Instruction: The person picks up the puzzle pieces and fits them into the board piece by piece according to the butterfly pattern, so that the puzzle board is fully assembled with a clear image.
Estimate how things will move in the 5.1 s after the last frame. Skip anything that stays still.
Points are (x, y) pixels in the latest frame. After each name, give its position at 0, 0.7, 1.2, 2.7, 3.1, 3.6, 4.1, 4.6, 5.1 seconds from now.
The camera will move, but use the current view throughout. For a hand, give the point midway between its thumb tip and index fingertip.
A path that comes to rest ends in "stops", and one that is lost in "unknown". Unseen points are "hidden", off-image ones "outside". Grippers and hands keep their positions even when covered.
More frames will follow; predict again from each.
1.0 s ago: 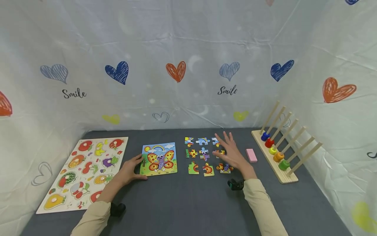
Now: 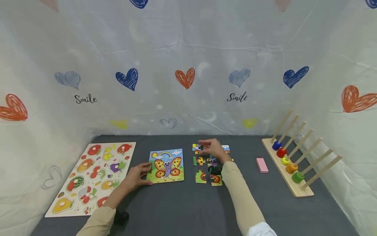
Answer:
jigsaw corner piece with sun: (197, 148) (196, 148) (192, 149) (173, 156) (169, 156) (161, 156) (158, 156) stops
right hand: (198, 148) (198, 147) (193, 149) (175, 158) (173, 156) (165, 157) (160, 155) stops

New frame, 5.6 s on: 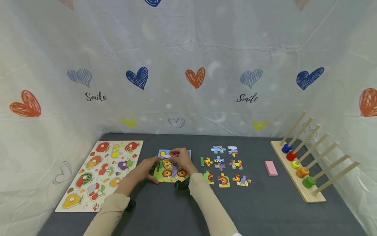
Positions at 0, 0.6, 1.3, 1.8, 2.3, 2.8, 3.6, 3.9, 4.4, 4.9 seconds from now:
blue jigsaw piece with rainbow: (218, 149) (218, 149) (218, 149) (218, 149) (218, 150) (216, 148) (204, 151) (195, 152) (183, 155) (174, 156)
right hand: (167, 156) (179, 152) (219, 147) (221, 148) (219, 149) (218, 149) (205, 150) (196, 151) (185, 154) (177, 156)

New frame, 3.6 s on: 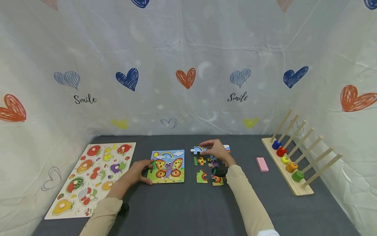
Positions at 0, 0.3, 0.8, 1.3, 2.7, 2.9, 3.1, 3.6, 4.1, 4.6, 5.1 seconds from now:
blue jigsaw piece with rainbow: (197, 150) (188, 152) (176, 155) (168, 156) stops
right hand: (198, 150) (189, 151) (178, 154) (170, 156) (168, 156) (169, 156) (170, 155) (171, 156) (170, 157) (172, 152) (202, 146)

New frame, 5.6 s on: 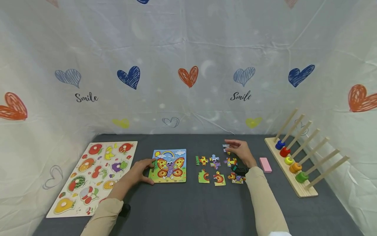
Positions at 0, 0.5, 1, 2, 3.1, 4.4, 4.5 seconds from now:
jigsaw corner piece with cloud: (227, 148) (228, 148) (227, 149) (228, 147) (210, 152) (182, 154) (181, 154)
right hand: (225, 145) (230, 148) (229, 149) (229, 147) (211, 152) (182, 154) (182, 154)

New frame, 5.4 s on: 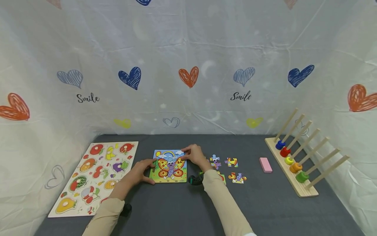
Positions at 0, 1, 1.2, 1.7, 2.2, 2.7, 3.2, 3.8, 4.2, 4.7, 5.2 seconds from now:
right hand: (179, 154) (179, 156) (180, 155) (191, 153) (208, 157) (207, 158) (204, 159) (203, 160) (202, 161) (201, 160) (199, 162)

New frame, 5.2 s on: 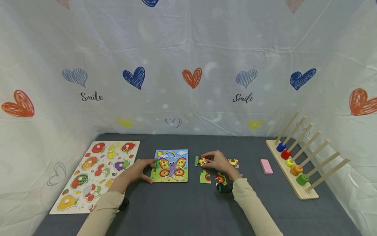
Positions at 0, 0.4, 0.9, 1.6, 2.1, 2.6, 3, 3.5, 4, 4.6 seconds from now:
green and yellow wing jigsaw piece: (201, 161) (199, 160) (183, 161) (161, 163) stops
right hand: (200, 162) (199, 160) (184, 160) (164, 165) (162, 164) (161, 167) (162, 169) (162, 165) (161, 164) (164, 162)

